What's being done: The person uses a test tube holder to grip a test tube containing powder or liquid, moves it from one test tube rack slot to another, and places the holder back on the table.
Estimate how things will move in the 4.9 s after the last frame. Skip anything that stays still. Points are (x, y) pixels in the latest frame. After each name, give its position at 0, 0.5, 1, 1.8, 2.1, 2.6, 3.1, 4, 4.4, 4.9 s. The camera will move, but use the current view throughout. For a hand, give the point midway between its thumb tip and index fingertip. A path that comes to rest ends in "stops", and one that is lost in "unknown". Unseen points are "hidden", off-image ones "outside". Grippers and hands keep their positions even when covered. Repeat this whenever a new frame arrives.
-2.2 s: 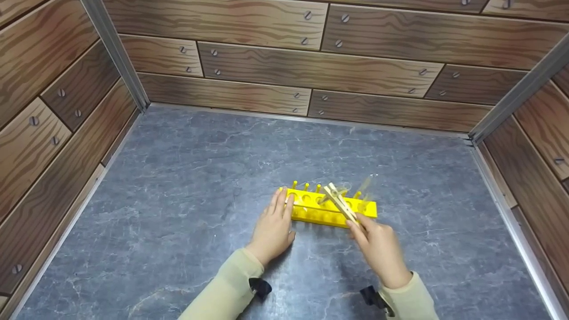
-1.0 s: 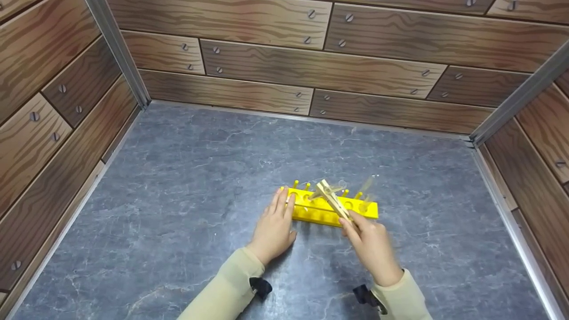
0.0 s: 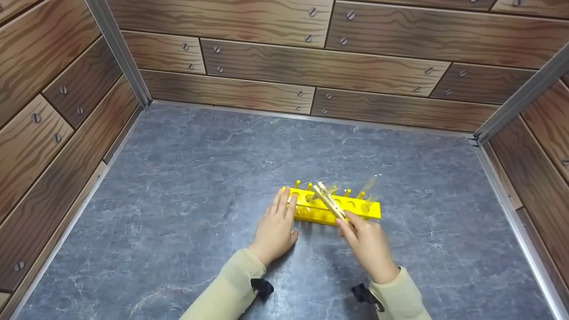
small clear test tube: (322, 194) (321, 194) (322, 194) (320, 193) (320, 194) (316, 195) (313, 197) stops

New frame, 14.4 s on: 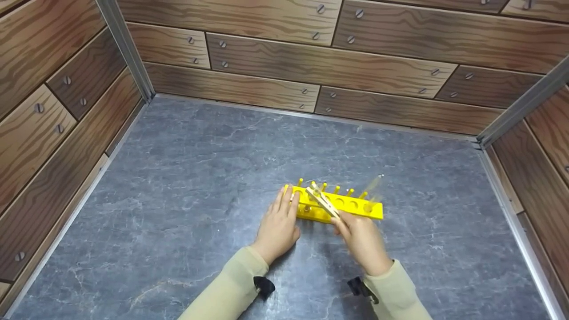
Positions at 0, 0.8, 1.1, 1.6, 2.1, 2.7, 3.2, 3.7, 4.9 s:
wooden test tube holder: (325, 203) (326, 200) (326, 200) (328, 199) (328, 199) (331, 195) (333, 194) (337, 195) (349, 196)
right hand: (339, 226) (340, 222) (340, 221) (342, 218) (342, 219) (345, 217) (348, 219) (351, 217) (363, 221)

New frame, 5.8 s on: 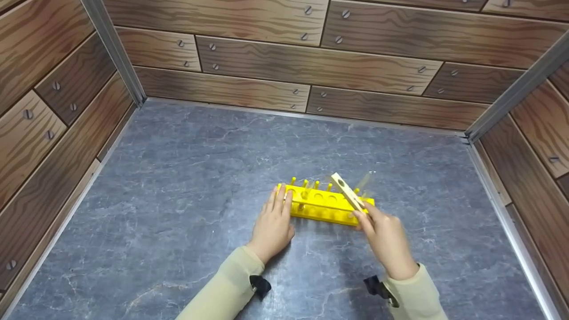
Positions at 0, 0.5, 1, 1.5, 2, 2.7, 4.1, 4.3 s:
wooden test tube holder: (349, 194) (355, 194) (360, 196) (365, 196) (370, 197) (377, 199) (389, 205) (389, 206)
right hand: (360, 214) (366, 219) (372, 216) (375, 217) (380, 217) (387, 220) (396, 224) (396, 225)

